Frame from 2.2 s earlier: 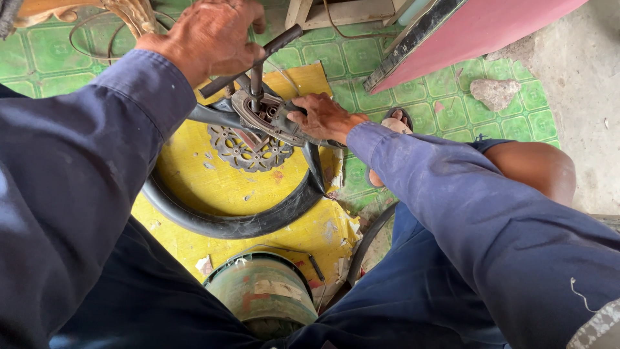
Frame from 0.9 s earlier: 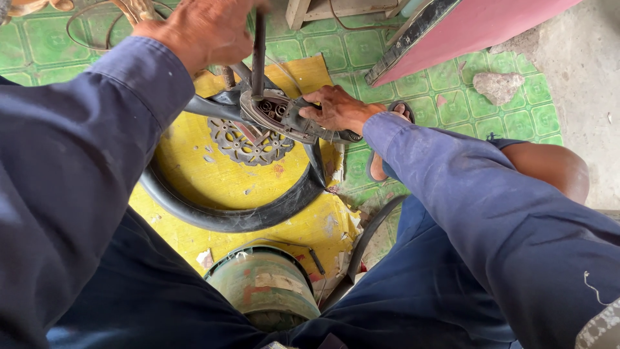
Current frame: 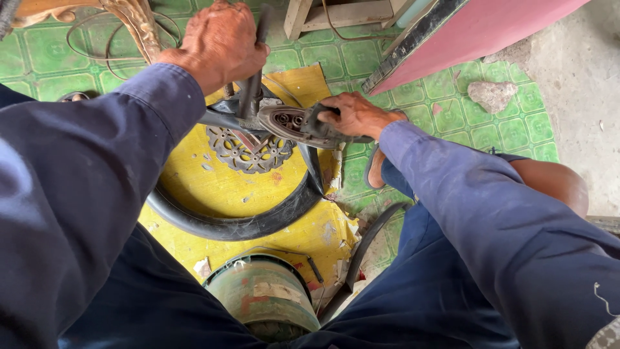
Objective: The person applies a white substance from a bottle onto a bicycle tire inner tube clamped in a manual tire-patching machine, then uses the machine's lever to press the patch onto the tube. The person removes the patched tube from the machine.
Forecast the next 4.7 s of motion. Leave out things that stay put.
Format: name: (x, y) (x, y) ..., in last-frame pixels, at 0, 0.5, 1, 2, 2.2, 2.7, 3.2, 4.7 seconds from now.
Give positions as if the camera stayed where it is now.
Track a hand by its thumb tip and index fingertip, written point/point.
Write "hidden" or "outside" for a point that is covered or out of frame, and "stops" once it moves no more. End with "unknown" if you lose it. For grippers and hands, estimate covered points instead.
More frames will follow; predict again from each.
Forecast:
metal T-handle screw of the patch press: (256, 66) (255, 64) (261, 77) (257, 82) (257, 82) (254, 89) (260, 91) (259, 59)
old electric clothes iron: (304, 126) (343, 91) (314, 71) (312, 96) (308, 99) (296, 99) hidden hidden
left hand: (264, 51)/(239, 28) (262, 47)/(253, 11) (262, 42)/(268, 17) (261, 46)/(266, 14) (260, 45)/(267, 18) (258, 49)/(270, 15) (262, 45)/(273, 16) (260, 72)/(262, 29)
right hand: (322, 118)/(322, 109) (349, 74)/(355, 74) (323, 66)/(326, 55) (319, 92)/(317, 80) (313, 93)/(313, 82) (296, 97)/(296, 84) (292, 83)/(296, 84) (291, 132)/(294, 96)

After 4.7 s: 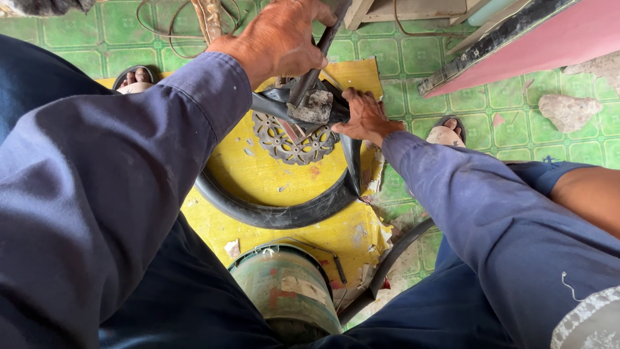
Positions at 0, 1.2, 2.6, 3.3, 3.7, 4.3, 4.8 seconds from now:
metal T-handle screw of the patch press: (321, 52) (326, 52) (321, 52) (320, 47) (322, 67) stops
black rubber inner tube: (281, 217) (281, 217) (281, 217) (277, 220) (292, 222) (309, 215) (316, 219)
left hand: (322, 68)/(332, 21) (320, 67)/(339, 28) (320, 64)/(333, 19) (319, 59)/(319, 25) (270, 67)/(270, 81) (295, 141)/(299, 146) (286, 144)/(291, 145)
right hand: (336, 130)/(345, 93) (333, 100)/(337, 99) (326, 136)/(338, 111) (340, 124)/(339, 118) (345, 122)/(346, 119) (350, 129)/(353, 120) (332, 153)/(334, 142)

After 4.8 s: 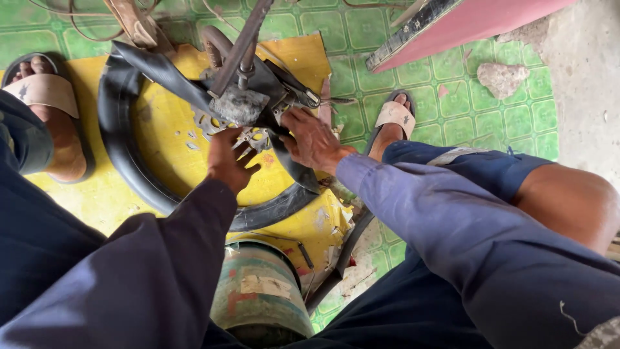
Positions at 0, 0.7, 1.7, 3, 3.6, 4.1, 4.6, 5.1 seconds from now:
black rubber inner tube: (271, 211) (266, 174) (225, 306) (209, 233) (202, 196) (198, 180) (168, 183) (158, 265)
small silver foil sheet: (240, 106) hidden (268, 140) (260, 156) (259, 142) (267, 142) (318, 132) (242, 169)
left hand: (236, 131)/(243, 131) (187, 105)/(189, 110) (205, 128)/(172, 152) (170, 123)/(165, 121) (135, 115)/(149, 102) (112, 109)/(129, 89) (83, 110)/(100, 82) (91, 132)/(118, 95)
right hand: (286, 137)/(286, 125) (292, 183)/(291, 156) (273, 146)/(281, 151) (278, 144)/(290, 152) (289, 136)/(302, 145) (306, 142)/(320, 149) (334, 133)/(336, 134) (261, 185)/(231, 148)

